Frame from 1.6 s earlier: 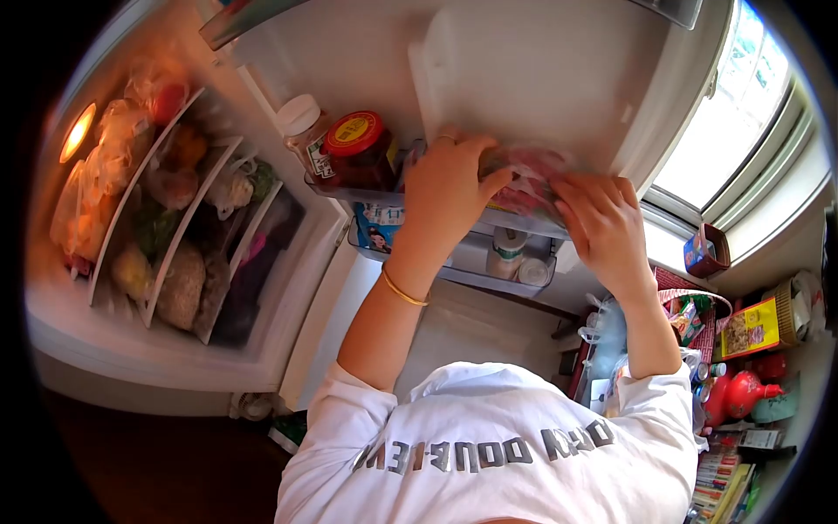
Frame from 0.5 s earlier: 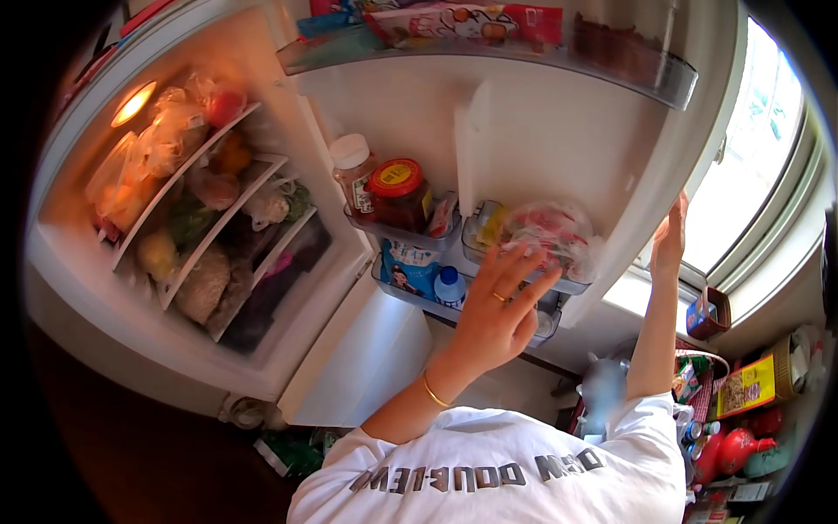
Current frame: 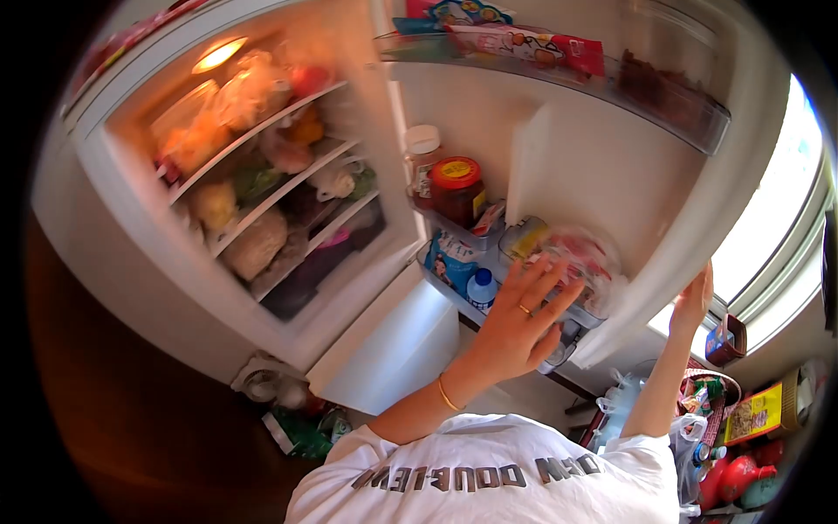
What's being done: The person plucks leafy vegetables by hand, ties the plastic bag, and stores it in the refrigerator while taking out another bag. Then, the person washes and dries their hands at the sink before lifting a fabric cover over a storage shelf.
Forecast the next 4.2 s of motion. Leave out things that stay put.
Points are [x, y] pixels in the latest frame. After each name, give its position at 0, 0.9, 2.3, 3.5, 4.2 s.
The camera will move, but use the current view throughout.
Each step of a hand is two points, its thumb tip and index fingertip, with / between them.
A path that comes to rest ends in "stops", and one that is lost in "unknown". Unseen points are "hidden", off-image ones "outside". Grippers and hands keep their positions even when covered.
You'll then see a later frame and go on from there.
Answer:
clear plastic bag of red meat: [576, 266] [222, 360] hidden hidden hidden
refrigerator door: [550, 190] [202, 299] [183, 339] hidden hidden
left hand: [552, 324]/[581, 284] [306, 458]/[245, 402] [221, 447]/[197, 432] unknown
right hand: [705, 265]/[695, 248] [282, 422]/[293, 408] [204, 435]/[190, 431] unknown

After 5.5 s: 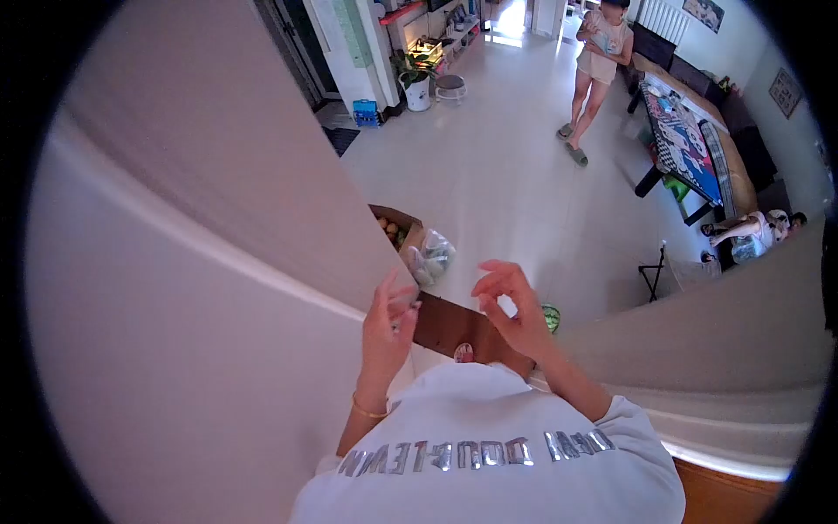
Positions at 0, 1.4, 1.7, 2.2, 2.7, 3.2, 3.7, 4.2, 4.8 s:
frosted glass door: hidden hidden [155, 198] [155, 198] [155, 198] [116, 251] [118, 280] [123, 313] [131, 336]
left hand: [410, 309]/[395, 274] [345, 52]/[342, 50] [308, 69]/[302, 67] [244, 101]/[239, 102] [182, 157]/[176, 159] [138, 222]/[138, 230] [135, 241]/[137, 251] [127, 263]/[126, 275] [116, 295]/[116, 307]
right hand: [483, 299]/[484, 270] [369, 42]/[364, 37] [322, 55]/[317, 54] [243, 90]/[241, 92] [180, 148]/[178, 151] [142, 218]/[133, 223] [137, 244]/[128, 252] [138, 281]/[137, 283] [144, 315]/[144, 320]

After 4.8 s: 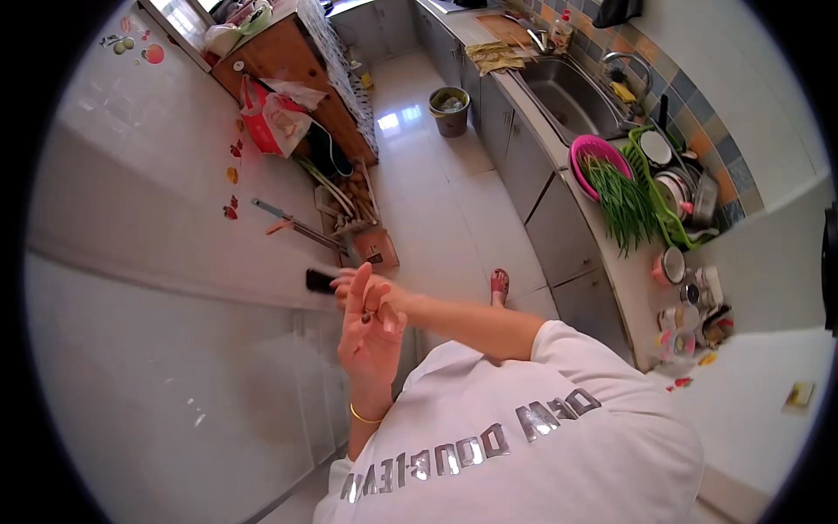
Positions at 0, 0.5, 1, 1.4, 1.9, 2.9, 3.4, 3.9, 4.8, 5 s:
frosted glass door: [190, 380] [235, 342] hidden hidden hidden hidden hidden hidden hidden hidden
left hand: [361, 321]/[362, 266] [445, 91]/[438, 71] [464, 31]/[472, 27] [511, 27]/[524, 30] [571, 55]/[582, 66] [593, 92]/[597, 95] [596, 92]/[601, 94] [596, 99]/[601, 99] [595, 110]/[595, 119] [604, 104]/[603, 111]
right hand: [357, 321]/[345, 315] [389, 229]/[376, 230] [452, 88]/[447, 85] [539, 58]/[541, 55] [612, 109]/[623, 104] [621, 120]/[634, 119] [619, 119]/[635, 118] [605, 88]/[602, 87] [596, 92]/[591, 92] [596, 101]/[594, 103]

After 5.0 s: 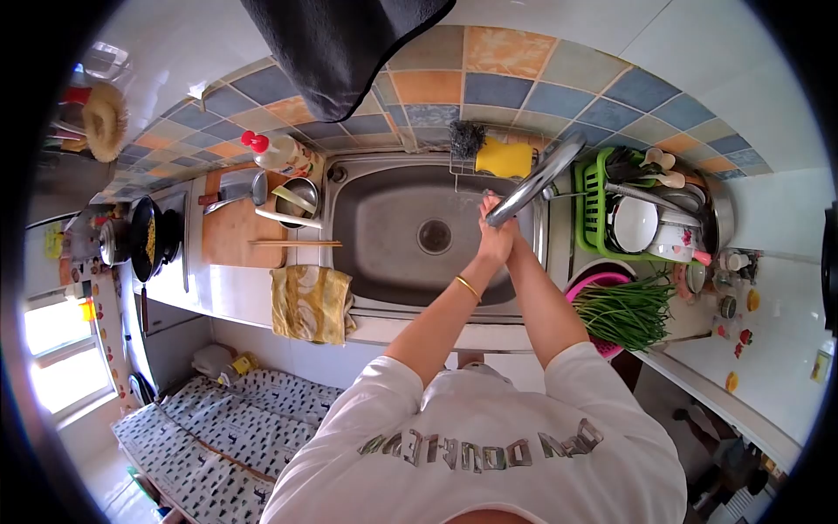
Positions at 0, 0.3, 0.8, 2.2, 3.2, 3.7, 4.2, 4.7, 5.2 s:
gray and yellow hand towel: [340, 47] [340, 47] [340, 47] [340, 47] [340, 47] [340, 47] [340, 47] [340, 47] [333, 15]
left hand: [500, 208]/[496, 203] [487, 215]/[485, 204] [476, 205]/[481, 195] [486, 207]/[494, 214] [487, 209]/[498, 212] [483, 196]/[487, 205] [441, 225]/[449, 216] [408, 237]/[408, 243] [401, 248]/[398, 216]
right hand: [481, 211]/[475, 208] [478, 210]/[467, 210] [483, 205]/[471, 200] [475, 215]/[476, 210] [499, 244]/[487, 233] [539, 205]/[566, 189] [522, 220]/[522, 211] [466, 235]/[471, 239] [371, 58]/[410, 42]

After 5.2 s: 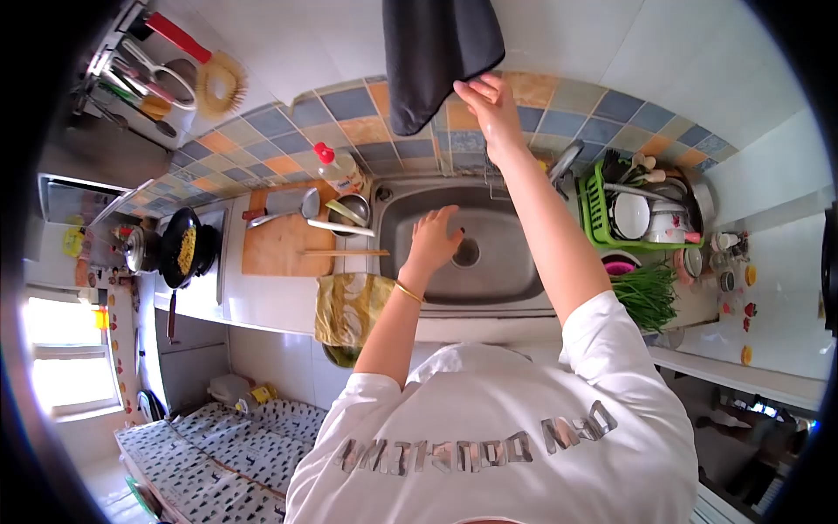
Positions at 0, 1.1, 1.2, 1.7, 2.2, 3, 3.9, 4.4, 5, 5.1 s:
gray and yellow hand towel: [436, 55] [434, 39] [450, 37] [436, 48] [457, 57] [449, 44] [456, 50] [424, 88] [462, 52] [465, 50]
left hand: [459, 232]/[456, 208] [386, 73]/[463, 41] [408, 63]/[474, 44] [557, 135]/[469, 79] [415, 123]/[411, 103] [439, 110]/[449, 101] [459, 122]/[395, 76] [440, 151]/[456, 132] [463, 158]/[431, 103] [451, 158]/[425, 104]
right hand: [460, 85]/[475, 79] [450, 128]/[434, 116] [453, 100]/[434, 97] [466, 77]/[446, 79] [455, 83]/[456, 74] [446, 114]/[430, 93] [444, 137]/[450, 105] [454, 147]/[426, 138] [460, 114]/[457, 85] [452, 122]/[461, 86]

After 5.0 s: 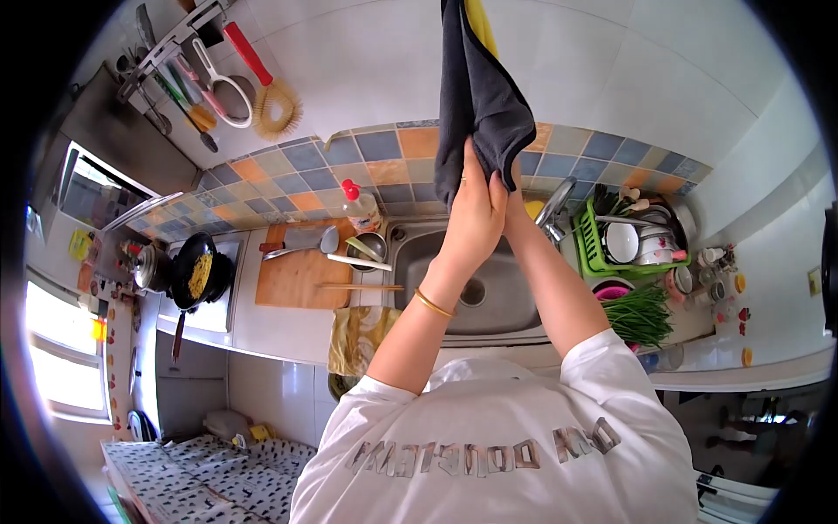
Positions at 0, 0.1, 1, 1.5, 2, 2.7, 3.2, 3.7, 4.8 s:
gray and yellow hand towel: [481, 105] [482, 103] [462, 132] [456, 110] [456, 115] [461, 88] [461, 88] [461, 88] hidden
left hand: [492, 177]/[469, 139] [483, 178]/[464, 139] [467, 187]/[480, 177] [448, 160]/[451, 167] [447, 171]/[443, 170] [448, 317]/[435, 288] [430, 416]/[411, 404] [362, 508]/[347, 505] [207, 460]/[199, 454]
right hand: [485, 149]/[481, 129] [480, 156]/[483, 130] [489, 173]/[462, 157] [442, 193]/[453, 153] [457, 183]/[460, 185] [461, 309]/[456, 295] [438, 398]/[425, 393] [350, 507]/[342, 507] [189, 454]/[188, 454]

